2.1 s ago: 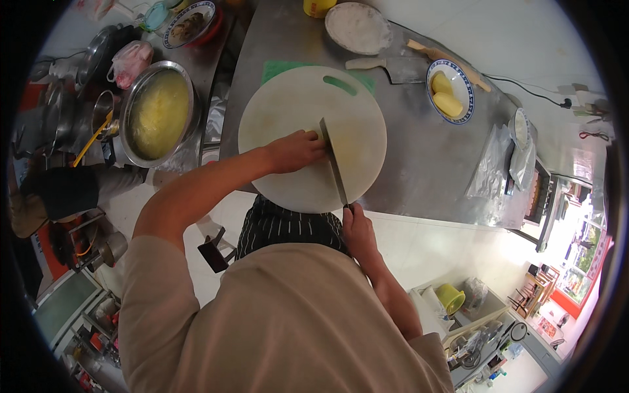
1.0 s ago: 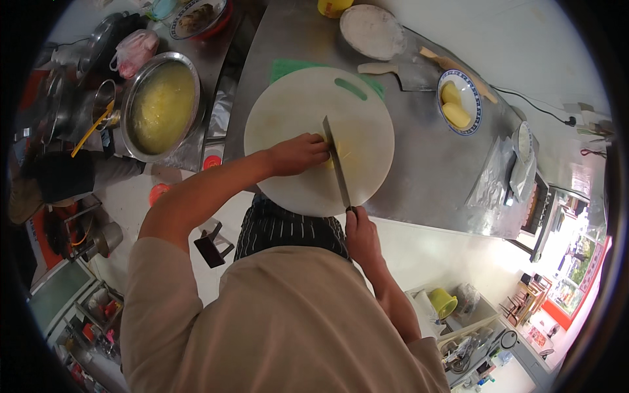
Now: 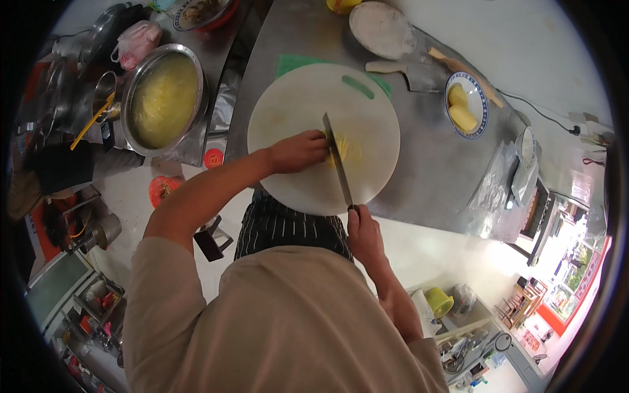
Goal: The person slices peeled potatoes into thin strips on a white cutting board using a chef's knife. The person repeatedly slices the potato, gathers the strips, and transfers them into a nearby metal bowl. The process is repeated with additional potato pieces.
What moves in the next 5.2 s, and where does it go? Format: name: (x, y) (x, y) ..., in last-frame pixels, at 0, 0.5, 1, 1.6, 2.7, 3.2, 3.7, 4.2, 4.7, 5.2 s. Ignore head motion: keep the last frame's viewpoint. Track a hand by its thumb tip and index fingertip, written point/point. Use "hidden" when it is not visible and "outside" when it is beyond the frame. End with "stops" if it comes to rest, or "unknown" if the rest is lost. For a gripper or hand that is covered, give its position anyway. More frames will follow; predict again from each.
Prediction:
chef's knife with black handle: (338, 163) (335, 164) (335, 165) (334, 161) (332, 164) (333, 163) (332, 164) (328, 165) stops
stack of potato slices: (324, 151) (321, 149) (315, 152) (316, 152) (316, 148) (317, 150) (315, 149) (313, 150) stops
left hand: (317, 161)/(322, 156) (317, 160)/(321, 156) (302, 156)/(321, 151) stops
right hand: (348, 212)/(351, 211) (348, 212)/(351, 211) (345, 212)/(350, 210) (345, 212)/(347, 212) (344, 210)/(347, 209) (342, 210)/(345, 209) (340, 210)/(342, 209) (340, 212)/(342, 213) (338, 213)/(340, 214) (335, 213)/(339, 213)

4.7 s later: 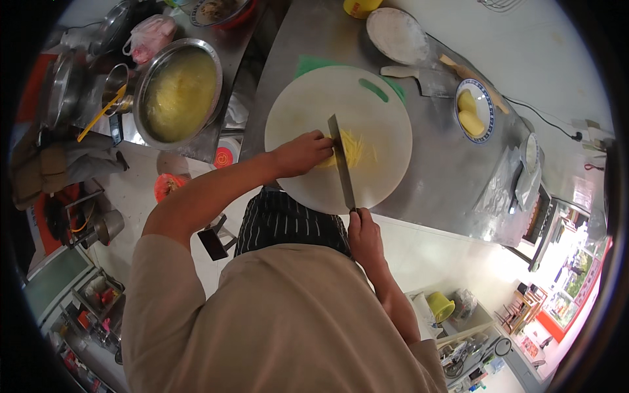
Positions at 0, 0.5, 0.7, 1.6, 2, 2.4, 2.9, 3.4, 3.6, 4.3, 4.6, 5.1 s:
chef's knife with black handle: (343, 165) (340, 166) (339, 166) (338, 165) (337, 166) (334, 164) stops
left hand: (317, 158)/(330, 153) (317, 157)/(331, 153) (316, 158)/(327, 154) (315, 159)/(325, 154) (316, 159)/(324, 154) (316, 159)/(324, 155) (306, 159)/(318, 157) stops
right hand: (352, 212)/(353, 213) (349, 212)/(352, 212) (349, 212)/(351, 213) (345, 213)/(348, 215) (344, 213)/(346, 216) (341, 213)/(344, 215) stops

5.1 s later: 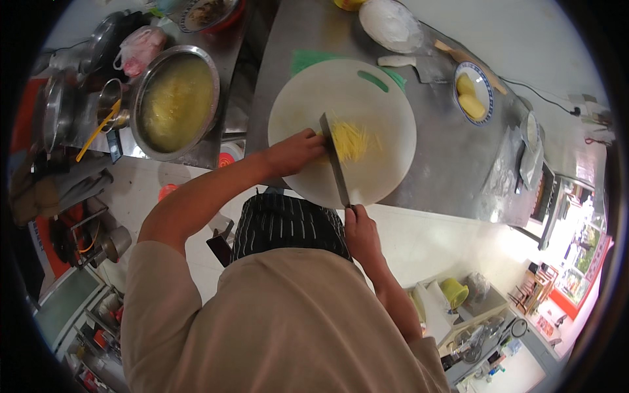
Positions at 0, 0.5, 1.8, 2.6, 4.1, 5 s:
chef's knife with black handle: (335, 162) (336, 162) (328, 164) (333, 169) (327, 165) (322, 167)
stack of potato slices: (319, 148) (321, 152) (314, 150) (306, 152) stops
left hand: (309, 158)/(322, 153) (305, 160)/(321, 154) (309, 160)/(319, 155) (292, 155)/(306, 149) (294, 158)/(311, 155) (296, 161)/(305, 158)
right hand: (348, 211)/(351, 213) (345, 211)/(348, 215) (340, 211)/(344, 217) (342, 225)/(346, 222) (335, 221)/(336, 219) (334, 214)/(337, 218)

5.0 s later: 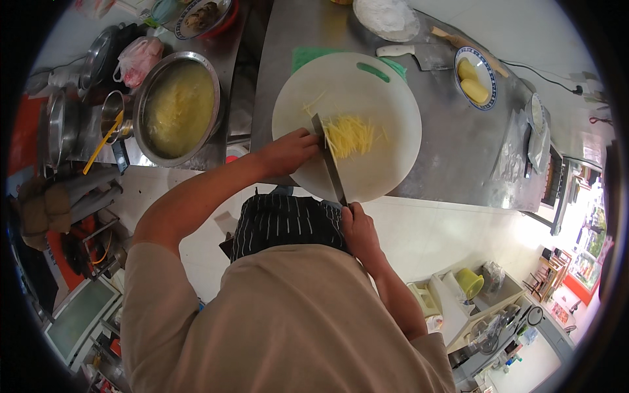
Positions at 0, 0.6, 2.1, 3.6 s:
chef's knife with black handle: (330, 162) (329, 164) (324, 169) (318, 167)

